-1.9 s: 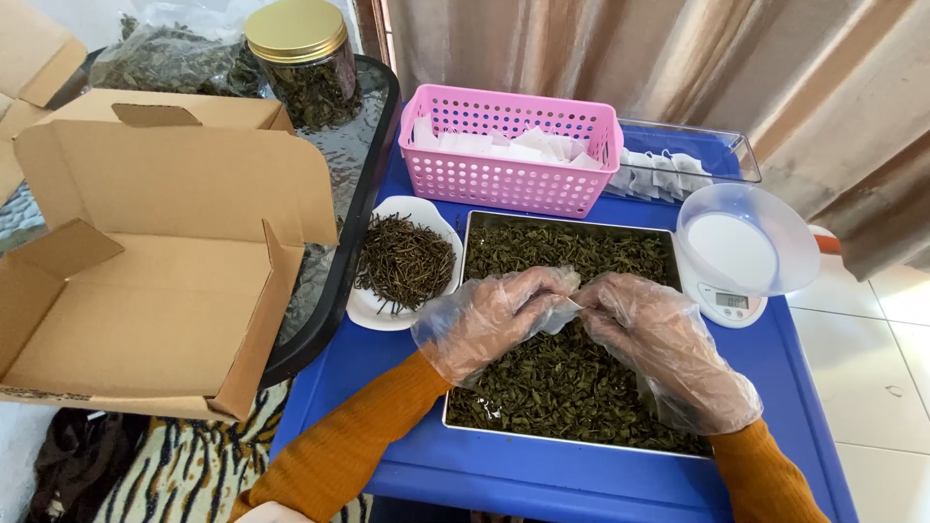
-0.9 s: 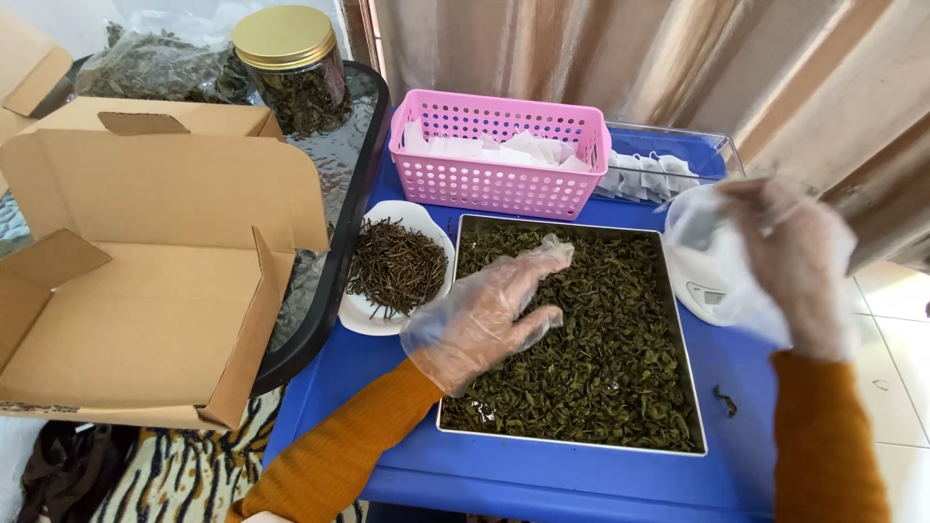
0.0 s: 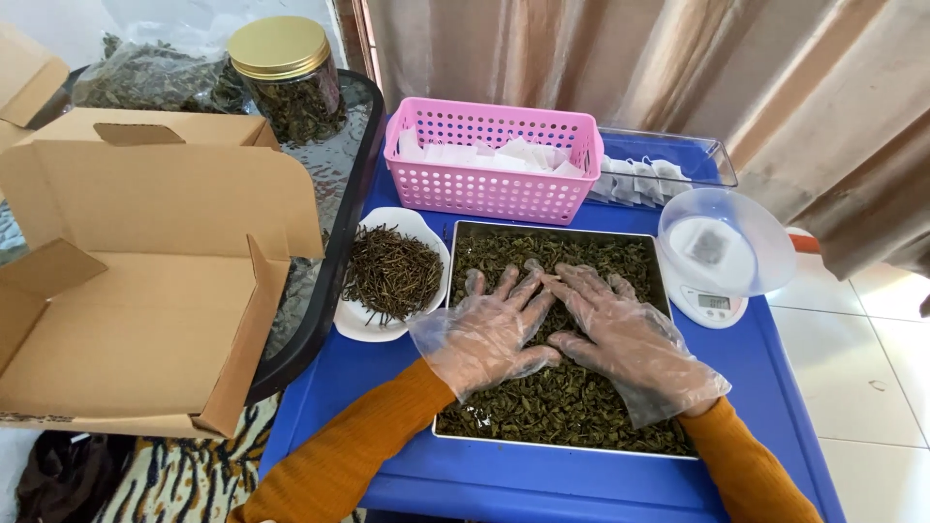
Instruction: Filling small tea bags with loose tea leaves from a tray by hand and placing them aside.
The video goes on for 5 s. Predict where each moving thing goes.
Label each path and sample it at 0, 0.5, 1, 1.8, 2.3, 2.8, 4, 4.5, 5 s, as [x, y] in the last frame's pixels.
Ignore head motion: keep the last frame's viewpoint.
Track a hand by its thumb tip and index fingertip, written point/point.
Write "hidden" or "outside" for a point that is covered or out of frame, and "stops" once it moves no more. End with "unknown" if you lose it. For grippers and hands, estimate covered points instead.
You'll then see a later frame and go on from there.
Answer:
filled white tea bag: [706, 245] [706, 245] [706, 245] [706, 245] [706, 245] [706, 245] [735, 145] [693, 164] [695, 171]
left hand: [560, 354]/[551, 295] [548, 322]/[554, 280] [562, 382]/[556, 277] [569, 318]/[566, 252] [565, 342]/[570, 294] [552, 318]/[567, 269] stops
right hand: [541, 341]/[541, 274] [559, 326]/[553, 285] [587, 373]/[567, 281] [580, 302]/[566, 269] [578, 320]/[571, 301] [719, 223]/[718, 212] [769, 129]/[768, 123] [698, 148]/[697, 151] [683, 154]/[685, 175]

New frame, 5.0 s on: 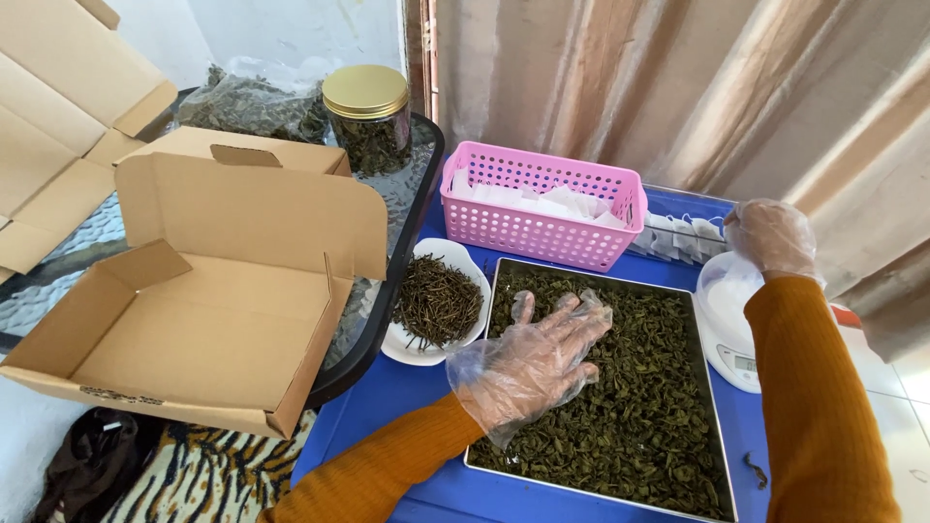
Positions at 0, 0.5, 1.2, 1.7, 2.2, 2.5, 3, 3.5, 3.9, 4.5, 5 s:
flat white drawstring tea bag: hidden hidden hidden hidden hidden [564, 187] [656, 218] [657, 322] [620, 343] [642, 347] [616, 369]
left hand: [593, 365]/[609, 318] [590, 354]/[594, 304] [593, 230]/[588, 211] [551, 196]/[547, 203] [553, 187]/[553, 183] [569, 171]/[565, 171] [663, 189]/[663, 157] [641, 303]/[658, 273] [625, 333]/[629, 302] [633, 360]/[625, 313] [622, 353]/[632, 336]
right hand: [727, 217]/[726, 236] [688, 340]/[628, 309] [610, 395]/[599, 350] [606, 391]/[597, 353] [609, 393]/[597, 352] [607, 389]/[593, 348] [642, 355]/[643, 307] [666, 334]/[667, 318] [625, 350]/[641, 311] [650, 357]/[642, 336] [624, 362]/[630, 340]

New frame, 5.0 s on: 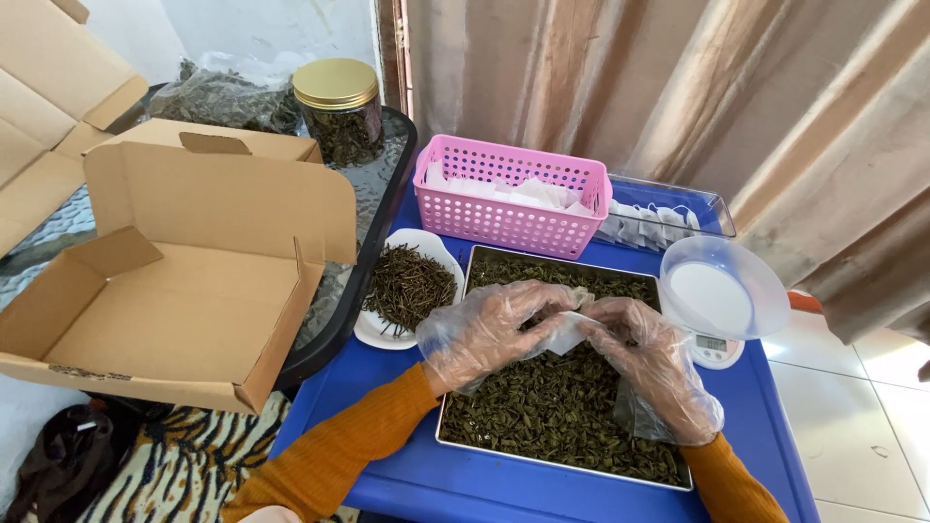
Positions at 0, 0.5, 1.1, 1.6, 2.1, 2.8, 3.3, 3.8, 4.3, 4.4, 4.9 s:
flat white drawstring tea bag: [567, 334] [559, 344] [557, 349] [564, 353] [550, 352] [551, 364] [564, 354] [564, 370] [554, 351] [554, 346] [551, 313]
left hand: [569, 316]/[579, 301] [565, 321]/[572, 307] [561, 323]/[572, 310] [555, 332]/[573, 319] [544, 329]/[563, 319] [561, 350]/[567, 346] [551, 324]/[560, 326] [544, 335]/[549, 342] [541, 319]/[550, 322] [550, 319]/[559, 325] [530, 285]/[532, 281]
right hand: [575, 329]/[582, 309] [575, 332]/[584, 315] [572, 331]/[582, 314] [570, 329]/[574, 322] [567, 340]/[572, 330] [561, 360]/[565, 349] [569, 353]/[570, 334] [577, 293]/[567, 288] [579, 365]/[577, 335] [579, 365]/[572, 337] [577, 364]/[572, 327]

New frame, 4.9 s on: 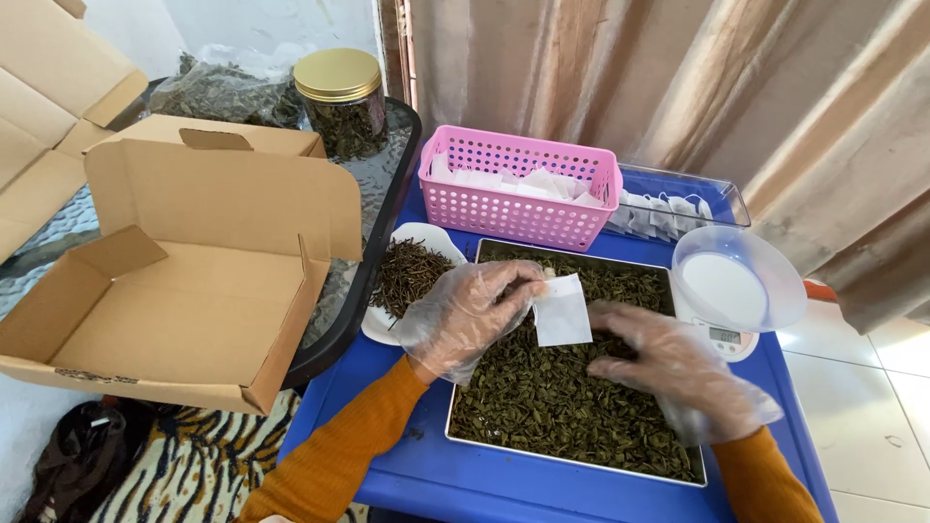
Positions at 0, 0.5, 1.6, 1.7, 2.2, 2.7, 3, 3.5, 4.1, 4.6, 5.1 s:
flat white drawstring tea bag: [561, 311] [557, 299] [565, 387] [563, 388] [560, 391] [558, 328] [554, 307] [546, 291] [543, 286] stops
left hand: [540, 283]/[541, 279] [546, 276]/[538, 269] [562, 352]/[562, 359] [563, 352]/[563, 358] [564, 358]/[552, 358] [530, 306]/[534, 315] [536, 284]/[533, 285] [526, 269]/[528, 274] [526, 260]/[525, 268] stops
right hand: [588, 362]/[582, 323] [587, 343]/[591, 323] [615, 292]/[603, 269] [602, 290]/[595, 273] [465, 235]/[459, 239] [607, 299]/[589, 289] [618, 330]/[609, 319] [563, 338]/[562, 313] [493, 327]/[503, 323] [521, 366]/[544, 314] [530, 362]/[558, 353]

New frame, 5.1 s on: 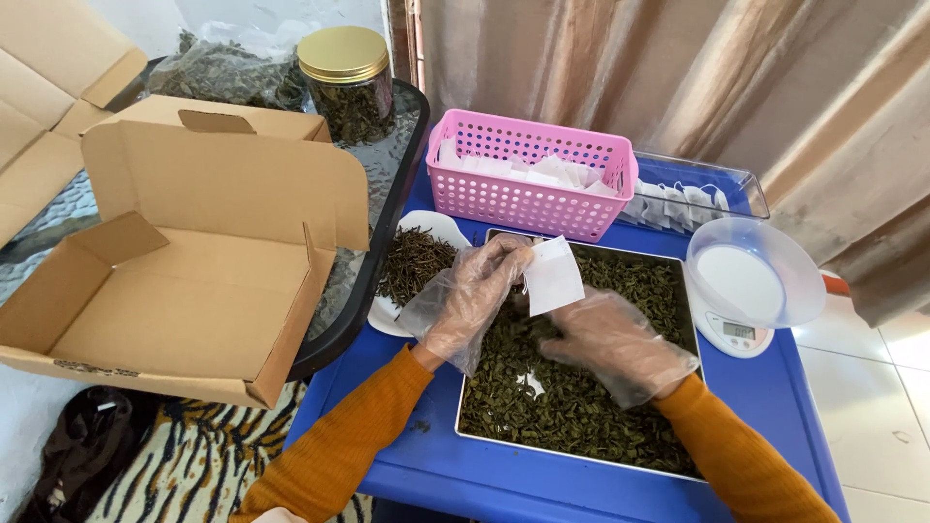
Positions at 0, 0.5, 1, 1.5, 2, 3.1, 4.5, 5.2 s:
flat white drawstring tea bag: [552, 276] [556, 279] [556, 282] [569, 389] [566, 366] [578, 355] [578, 333] [567, 310]
left hand: [540, 250]/[537, 259] [538, 251]/[537, 263] [539, 258]/[539, 265] [575, 356]/[569, 355] [568, 337]/[567, 334] [573, 327]/[585, 318] [577, 319]/[580, 301] [571, 302]/[564, 281]
right hand: [539, 355]/[567, 346] [611, 334]/[612, 302] [589, 341]/[578, 323] [615, 328]/[604, 320] [633, 332]/[614, 323] [653, 348]/[628, 337] [638, 331]/[637, 319] [629, 316]/[619, 300]

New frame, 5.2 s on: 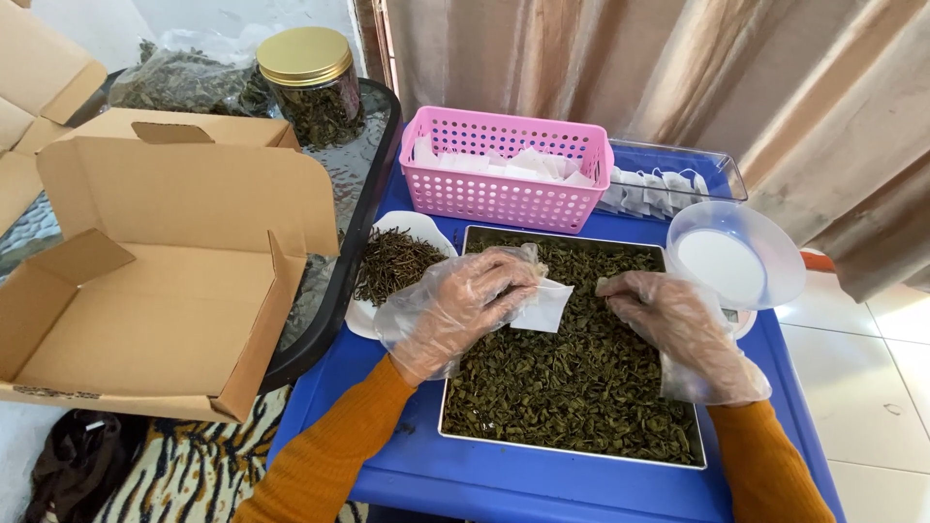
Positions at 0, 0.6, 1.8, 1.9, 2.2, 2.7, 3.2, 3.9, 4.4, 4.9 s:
flat white drawstring tea bag: [541, 305] [549, 318] [551, 287] [547, 284] [551, 290] [561, 309] [563, 311] [561, 308] [557, 303] [564, 312]
left hand: [544, 297]/[537, 276] [548, 311]/[545, 286] [525, 303]/[533, 280] [527, 296]/[535, 273] [525, 297]/[536, 275] [527, 302]/[542, 281] [523, 304]/[544, 284] [514, 303]/[541, 285] [506, 299]/[538, 283] [517, 302]/[549, 287]
right hand: [608, 307]/[598, 291] [569, 326]/[577, 308] [584, 302]/[578, 282] [590, 314]/[578, 294] [574, 328]/[581, 310] [589, 331]/[590, 319] [603, 305]/[598, 295] [613, 303]/[613, 293] [601, 327]/[599, 314] [612, 302]/[614, 296]

